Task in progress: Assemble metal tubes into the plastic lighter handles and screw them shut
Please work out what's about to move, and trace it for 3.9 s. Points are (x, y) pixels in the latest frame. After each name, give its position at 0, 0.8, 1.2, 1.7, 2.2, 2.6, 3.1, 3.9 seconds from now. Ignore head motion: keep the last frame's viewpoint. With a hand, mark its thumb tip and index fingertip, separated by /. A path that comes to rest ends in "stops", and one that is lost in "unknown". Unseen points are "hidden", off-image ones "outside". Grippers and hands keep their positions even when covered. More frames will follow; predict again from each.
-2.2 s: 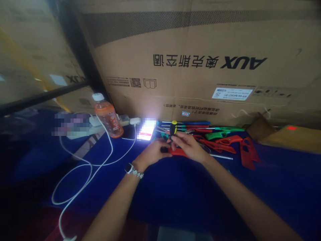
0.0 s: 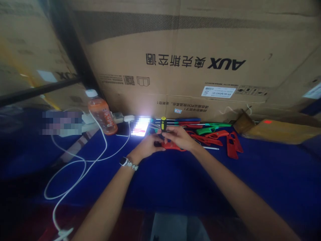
yellow and black screwdriver: (164, 127) (165, 128) (164, 127) (214, 138) (186, 154) (182, 154) stops
red lighter with metal tube: (174, 146) (172, 146) (170, 145) (186, 145) (166, 123) (181, 117) (184, 117) (186, 120)
left hand: (166, 150)/(166, 146) (165, 150)/(166, 147) (166, 149)/(164, 147) (181, 151)/(181, 142) (167, 132)/(165, 123) (185, 116)/(183, 116) (172, 118)/(174, 117) (172, 121)/(176, 119)
right hand: (160, 135)/(160, 135) (158, 132)/(164, 133) (159, 133)/(162, 132) (213, 139)/(214, 143) (190, 158)/(190, 157) (182, 132)/(181, 126) (192, 118)/(187, 116) (196, 121)/(192, 118)

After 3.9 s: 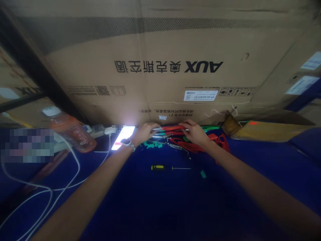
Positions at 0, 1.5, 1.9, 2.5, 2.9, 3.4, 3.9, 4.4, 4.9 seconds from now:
red lighter with metal tube: (171, 128) (159, 164) (160, 164) (124, 170) (114, 171) (118, 170) (117, 171) (118, 176) (132, 176)
small green plastic collar: hidden hidden hidden hidden hidden hidden hidden (147, 132) (168, 137)
left hand: (156, 131)/(161, 128) (154, 133)/(158, 139) (162, 144)/(164, 147) (128, 149)/(136, 150) (116, 149)/(117, 149) (119, 149)/(123, 151) (120, 150)/(125, 152) (127, 153)/(131, 156) (147, 160)/(146, 164)
right hand: (182, 128)/(178, 125) (150, 151)/(153, 155) (155, 148)/(153, 149) (150, 149)/(148, 146) (139, 139)/(139, 139) (135, 129)/(138, 128) (136, 135)/(138, 134) (143, 131)/(146, 132) (166, 132)/(163, 134)

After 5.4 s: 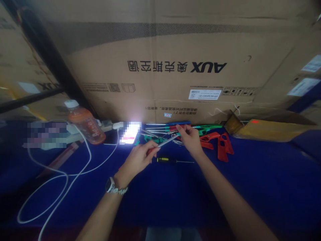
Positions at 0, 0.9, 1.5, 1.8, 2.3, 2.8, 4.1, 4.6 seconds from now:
red lighter with metal tube: (149, 153) (147, 162) (153, 150) (153, 152) (152, 152) (151, 153) (157, 150) (183, 134)
small green plastic collar: (179, 135) (158, 142) (162, 141) (159, 145) (159, 146) (158, 147) (162, 145) (178, 121)
left hand: (159, 149)/(156, 153) (160, 145)/(158, 150) (156, 152)/(155, 152) (161, 154)/(156, 153) (159, 151)/(160, 153) (158, 152)/(160, 154) (163, 151)/(163, 150) (179, 127)/(180, 135)
right hand: (176, 125)/(185, 135) (158, 138)/(164, 141) (160, 135)/(166, 140) (155, 140)/(163, 145) (159, 141)/(159, 142) (156, 144)/(159, 146) (164, 137)/(169, 145) (177, 143)/(178, 132)

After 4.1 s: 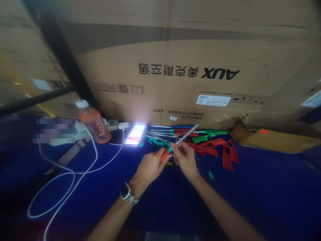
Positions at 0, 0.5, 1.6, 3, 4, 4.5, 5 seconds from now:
red lighter with metal tube: (165, 155) (196, 141) (185, 129) stops
blue lighter with metal tube: (180, 127) (180, 127) hidden (176, 118) (148, 160) (149, 156) (138, 158)
small green plastic collar: (171, 150) (187, 127) (172, 130) stops
left hand: (170, 156)/(169, 155) (188, 134)/(188, 141) (161, 123)/(163, 124) (157, 112)/(156, 102) (154, 143)/(156, 148) (159, 139)/(159, 145) (147, 139)/(149, 146)
right hand: (172, 143)/(177, 151) (186, 150)/(186, 138) (186, 133)/(182, 126) (178, 119)/(181, 120) (171, 151)/(169, 149) (173, 148)/(172, 145) (162, 148)/(161, 143)

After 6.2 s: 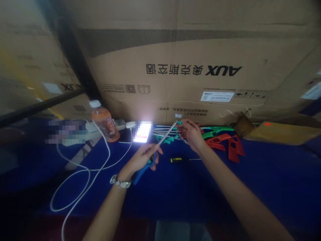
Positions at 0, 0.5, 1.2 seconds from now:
blue lighter with metal tube: (151, 159) (158, 161) (157, 161)
small green plastic collar: (180, 123) (188, 121) (182, 123)
left hand: (160, 145)/(161, 154) (167, 147)/(170, 158) (166, 143)/(167, 155)
right hand: (181, 121)/(182, 123) (190, 119)/(185, 117) (181, 124)/(179, 121)

